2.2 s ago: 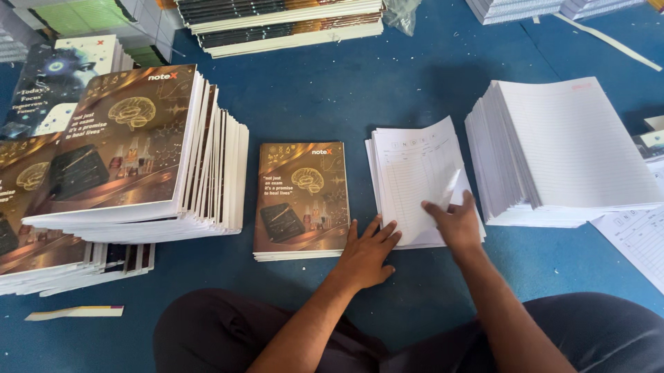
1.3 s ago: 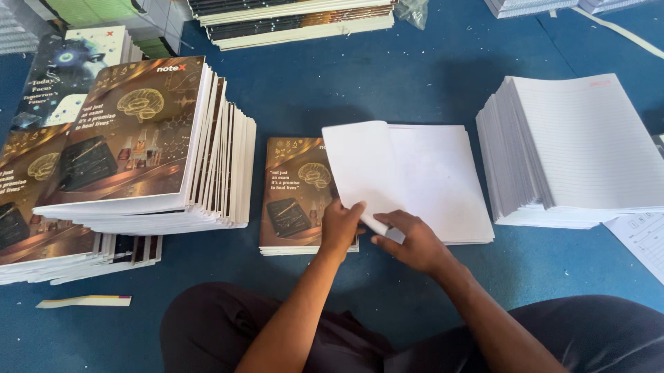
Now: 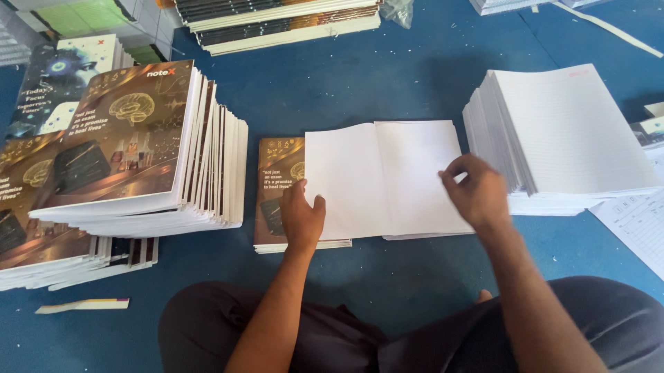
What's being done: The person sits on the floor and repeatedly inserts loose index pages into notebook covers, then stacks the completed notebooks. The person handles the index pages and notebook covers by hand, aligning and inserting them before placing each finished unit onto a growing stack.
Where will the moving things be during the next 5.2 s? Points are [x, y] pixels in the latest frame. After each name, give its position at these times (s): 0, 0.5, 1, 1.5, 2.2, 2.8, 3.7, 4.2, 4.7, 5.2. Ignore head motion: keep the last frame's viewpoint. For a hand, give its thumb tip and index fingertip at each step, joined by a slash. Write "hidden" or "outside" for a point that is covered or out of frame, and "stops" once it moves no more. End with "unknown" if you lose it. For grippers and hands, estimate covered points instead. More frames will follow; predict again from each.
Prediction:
folded white index sheet: [384, 179] [406, 172] [431, 159] [438, 154] [428, 158] [428, 158] [428, 158] [428, 158] [428, 158] [384, 175]
bundle of ruled pages: [574, 130] [574, 130] [563, 123] [563, 128] [523, 107] [453, 102] [418, 130] [419, 140] [448, 138] [440, 149]
left hand: [319, 197]/[305, 180] [328, 198]/[320, 184] [328, 198]/[321, 184] [329, 199]/[321, 185] [337, 196]/[335, 185] [464, 129]/[428, 118] [388, 141]/[394, 127] [364, 155]/[370, 151] [326, 211]/[288, 203] [321, 215]/[300, 192]
right hand: [441, 173]/[451, 173] [563, 139]/[570, 142] [587, 160]/[619, 144] [587, 160]/[620, 161] [554, 131]/[554, 129] [464, 150]/[465, 148] [440, 142]/[437, 157] [440, 155]/[445, 141] [466, 153]/[473, 136] [458, 162]/[467, 143]

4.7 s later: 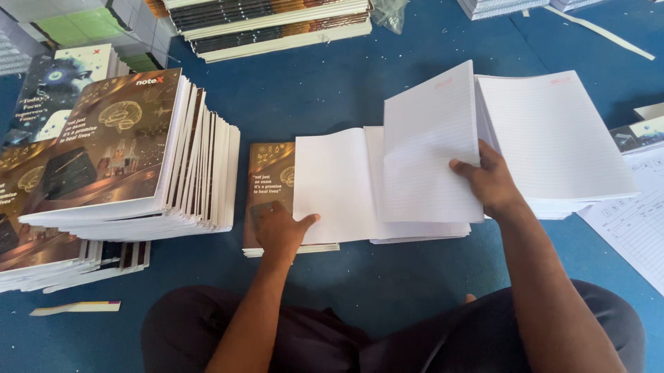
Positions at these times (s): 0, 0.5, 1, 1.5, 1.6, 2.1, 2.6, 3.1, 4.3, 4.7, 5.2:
folded white index sheet: [353, 186] [359, 188] [353, 182] [385, 173] [388, 177] [383, 177] [382, 181] [374, 183] [372, 187] [370, 189] [361, 192]
bundle of ruled pages: [432, 148] [425, 159] [417, 167] [426, 170] [425, 169] [420, 132] hidden hidden hidden hidden hidden
left hand: [318, 218]/[280, 210] [313, 222]/[293, 199] [317, 192]/[327, 192] [373, 226]/[370, 201] [367, 221]/[366, 201] [331, 192]/[325, 176] [330, 192]/[331, 173] [322, 189]/[324, 171] [325, 190]/[334, 186] [329, 191]/[337, 183] [327, 186]/[337, 177]
right hand: [454, 161]/[461, 145] [446, 171]/[456, 152] [440, 173]/[449, 158] [427, 180]/[437, 167] [425, 180]/[434, 165] [412, 180]/[414, 159] [404, 189]/[406, 162] [400, 196]/[400, 164] [396, 193]/[398, 169] [396, 188]/[396, 171] [414, 168]/[387, 192]

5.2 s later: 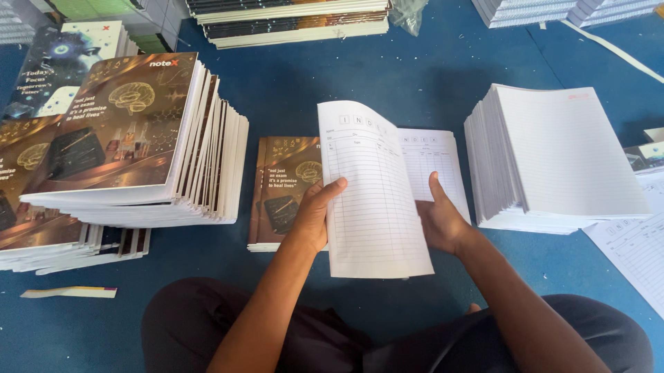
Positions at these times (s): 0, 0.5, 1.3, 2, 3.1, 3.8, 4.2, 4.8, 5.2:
folded white index sheet: [373, 192] [383, 191] [393, 177] [434, 167] [426, 171] [390, 195] [389, 195] [391, 182] [398, 181]
brown noteX notebook cover: [288, 189] [288, 189] [288, 189] [300, 195] [296, 194] [301, 179] [318, 189] [320, 171] [326, 167]
left hand: [343, 183]/[351, 175] [343, 186]/[351, 181] [330, 187]/[334, 185] [331, 253]/[330, 233] [334, 231]/[317, 227] [341, 212]/[326, 211] [352, 221]/[347, 209] [311, 191]/[274, 179] [290, 182]/[280, 166]
right hand: [431, 171]/[399, 193] [420, 179]/[406, 184] [415, 188]/[418, 175] [452, 176]/[456, 167] [441, 179]/[444, 168] [403, 199]/[407, 191] [389, 205]/[389, 194] [394, 193]/[396, 180] [391, 197]/[388, 183]

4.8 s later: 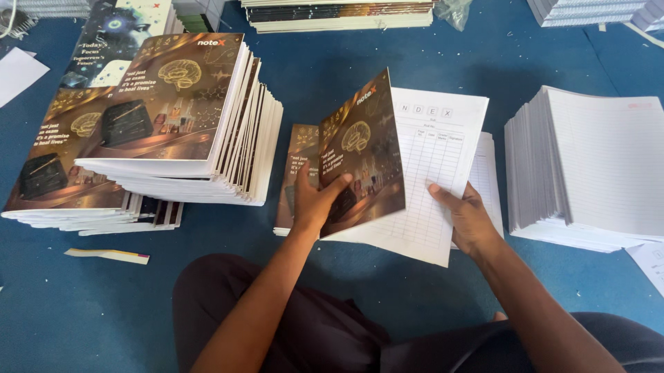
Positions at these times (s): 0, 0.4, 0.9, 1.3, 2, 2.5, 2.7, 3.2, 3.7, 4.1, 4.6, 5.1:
folded white index sheet: [427, 176] [436, 176] [461, 143] [464, 142] hidden hidden hidden hidden hidden hidden hidden hidden
brown noteX notebook cover: [361, 157] [369, 154] [384, 173] [392, 179] [399, 181] [402, 178] [402, 178] [401, 179] [397, 176] [379, 163] [362, 149] [251, 70]
left hand: [345, 178]/[309, 163] [325, 168]/[316, 151] [332, 168]/[326, 139] [339, 171]/[335, 142] [343, 173]/[339, 144] [344, 171]/[340, 141] [346, 172]/[341, 142] [349, 172]/[354, 161] [349, 169]/[354, 159] [334, 163]/[338, 153] [300, 143]/[320, 139] [288, 148]/[313, 149]
right hand: [430, 188]/[432, 175] [428, 191]/[425, 178] [432, 194]/[425, 180] [430, 204]/[427, 182] [432, 208]/[427, 188] [431, 206]/[426, 195] [434, 201]/[430, 194] [432, 212]/[437, 192] [429, 203]/[431, 177] [451, 172]/[428, 171] [413, 190]/[408, 168] [305, 112]/[303, 93]

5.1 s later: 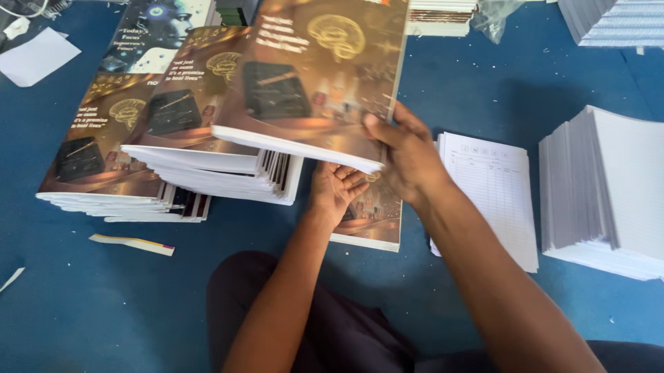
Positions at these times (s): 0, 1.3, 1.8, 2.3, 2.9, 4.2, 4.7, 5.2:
brown noteX notebook cover: [316, 73] [208, 87] stops
folded white index sheet: [490, 199] [490, 199] [490, 199] [490, 199] [490, 199] [496, 204] [508, 198] [467, 198]
left hand: [327, 152]/[352, 154] [360, 179]/[361, 165] [364, 185]/[368, 176] [339, 172]/[354, 165] [361, 174]/[369, 180] [428, 270]/[454, 250] [431, 227]/[438, 224] [421, 203]/[418, 206]
right hand: [368, 120]/[365, 99] [242, 115]/[258, 102] [249, 118]/[260, 105] [254, 127]/[282, 120] [369, 135]/[371, 130] [491, 252]/[530, 252] [483, 235]/[514, 200] [444, 246]/[448, 217]

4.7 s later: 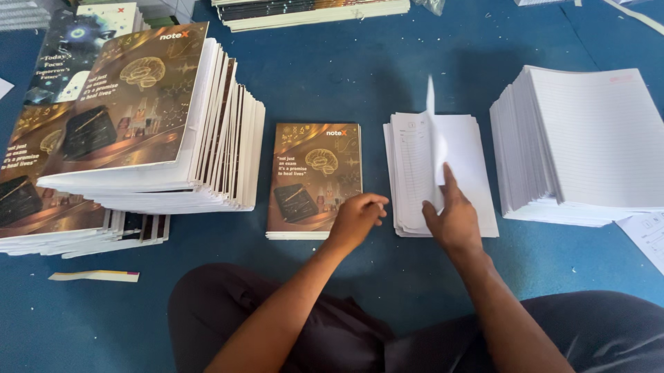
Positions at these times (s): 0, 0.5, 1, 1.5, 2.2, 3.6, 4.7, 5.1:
folded white index sheet: [444, 166] [404, 172] [398, 173] [396, 175] [393, 176] [398, 171] stops
bundle of ruled pages: [602, 138] [602, 138] [602, 138] [602, 138] [602, 138] [578, 140] [503, 113] [446, 109]
left hand: [379, 206]/[386, 202] [364, 184]/[366, 188] [341, 197]/[340, 188] [313, 179]/[325, 190] [315, 182]/[307, 173] [317, 181]/[320, 175] [418, 176]/[420, 163] [493, 134]/[467, 118]
right hand: [427, 205]/[450, 167] [389, 222]/[388, 193] [410, 212]/[430, 187] [414, 219]/[431, 193] [457, 171]/[459, 162] [600, 167]/[660, 159] [544, 128]/[559, 124] [487, 141]/[498, 137]

